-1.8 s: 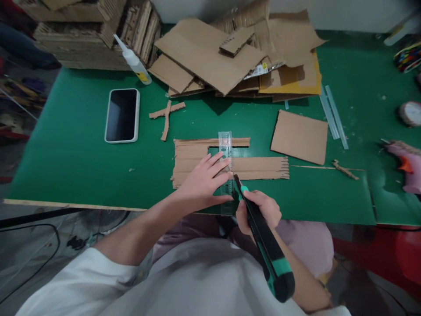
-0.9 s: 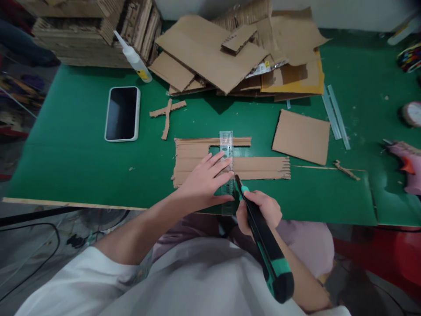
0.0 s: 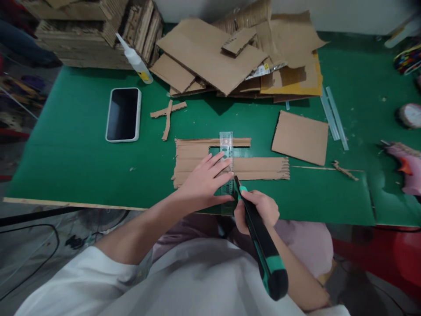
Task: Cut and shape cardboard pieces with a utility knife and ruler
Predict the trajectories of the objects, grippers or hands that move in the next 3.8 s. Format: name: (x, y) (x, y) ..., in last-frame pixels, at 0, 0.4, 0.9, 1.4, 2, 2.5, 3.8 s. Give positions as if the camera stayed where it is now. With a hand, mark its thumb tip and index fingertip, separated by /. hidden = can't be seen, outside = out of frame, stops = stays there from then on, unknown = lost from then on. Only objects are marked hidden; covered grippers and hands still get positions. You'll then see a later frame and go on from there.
black and green utility knife: (261, 241) (259, 237) (260, 240) (260, 241) (259, 242) (266, 245) (262, 231)

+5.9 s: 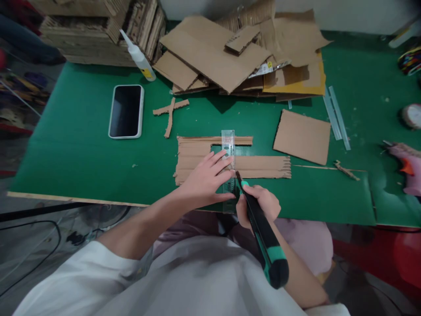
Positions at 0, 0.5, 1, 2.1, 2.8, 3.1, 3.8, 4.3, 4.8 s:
black and green utility knife: (263, 232) (260, 233) (260, 232) (262, 234) (263, 237) (262, 236) (266, 235) (269, 234) (255, 229)
clear plastic ruler: (228, 172) (228, 173) (228, 172) (228, 173) (229, 173) (228, 172) (228, 173) (217, 171) (216, 171)
long notched cardboard piece: (222, 163) (222, 164) (222, 164) (222, 164) (223, 164) (222, 163) (222, 165) (213, 164) (212, 164)
left hand: (234, 196)/(233, 174) (233, 196)/(234, 174) (233, 196)/(234, 174) (234, 196)/(234, 174) (233, 196)/(234, 174) (233, 196)/(235, 174) (232, 196)/(233, 174) (224, 188)/(222, 173) (223, 187)/(222, 174)

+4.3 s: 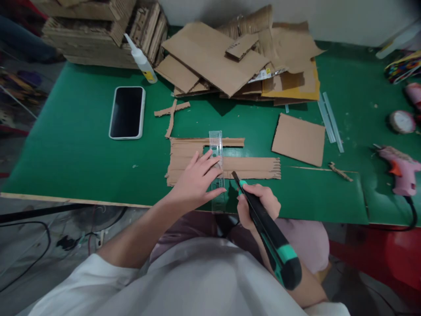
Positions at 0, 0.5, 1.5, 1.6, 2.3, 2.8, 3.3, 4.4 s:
black and green utility knife: (270, 232) (255, 228) (244, 227) (242, 228) (249, 244) (302, 240) (256, 219) (237, 226)
clear plastic ruler: (217, 172) (217, 172) (216, 171) (217, 171) (218, 171) (210, 169) (207, 167) (208, 165)
left hand: (225, 189)/(222, 173) (223, 188)/(222, 175) (224, 187)/(224, 175) (224, 187)/(225, 175) (224, 188)/(224, 175) (221, 181)/(220, 163) (207, 181)/(216, 168) (197, 178)/(215, 167)
right hand: (242, 196)/(243, 188) (234, 192)/(234, 184) (230, 195)/(229, 189) (230, 196)/(229, 189) (234, 208)/(232, 203) (278, 206)/(289, 198) (236, 190)/(239, 183) (226, 198)/(224, 192)

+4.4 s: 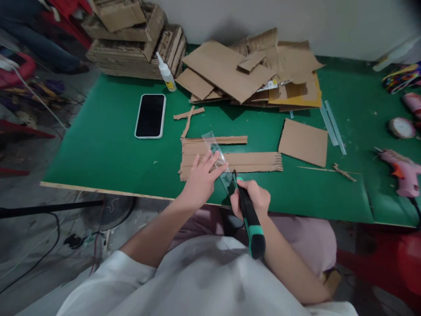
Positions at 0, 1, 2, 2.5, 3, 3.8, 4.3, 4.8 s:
black and green utility knife: (249, 215) (284, 214) (297, 207) (296, 211) (298, 213) stops
clear plastic ruler: (220, 163) (239, 172) (240, 182) stops
left hand: (210, 174)/(226, 165) (238, 179)/(239, 166) (247, 191)/(255, 187) (247, 201)/(257, 190) (249, 203)/(259, 191) (251, 205)/(258, 191) stops
right hand: (238, 191)/(237, 185) (270, 191)/(276, 178) (286, 189)/(295, 182) (284, 192)/(294, 185) (287, 194)/(296, 188) (285, 195)/(294, 189) stops

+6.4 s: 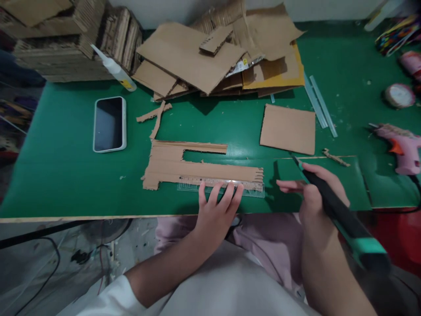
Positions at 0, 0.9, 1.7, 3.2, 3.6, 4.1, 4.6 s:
black and green utility knife: (337, 213) (277, 205) (273, 211) stops
right hand: (296, 181)/(300, 168) (266, 190)/(270, 187) (263, 196)/(263, 193) (263, 194)/(266, 191) stops

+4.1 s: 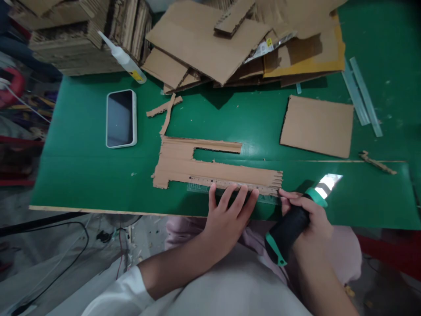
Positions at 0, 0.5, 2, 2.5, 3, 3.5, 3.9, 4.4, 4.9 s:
black and green utility knife: (296, 221) (296, 222) (295, 223) (295, 225) (295, 226) (296, 224) (296, 224) (297, 224) (287, 201)

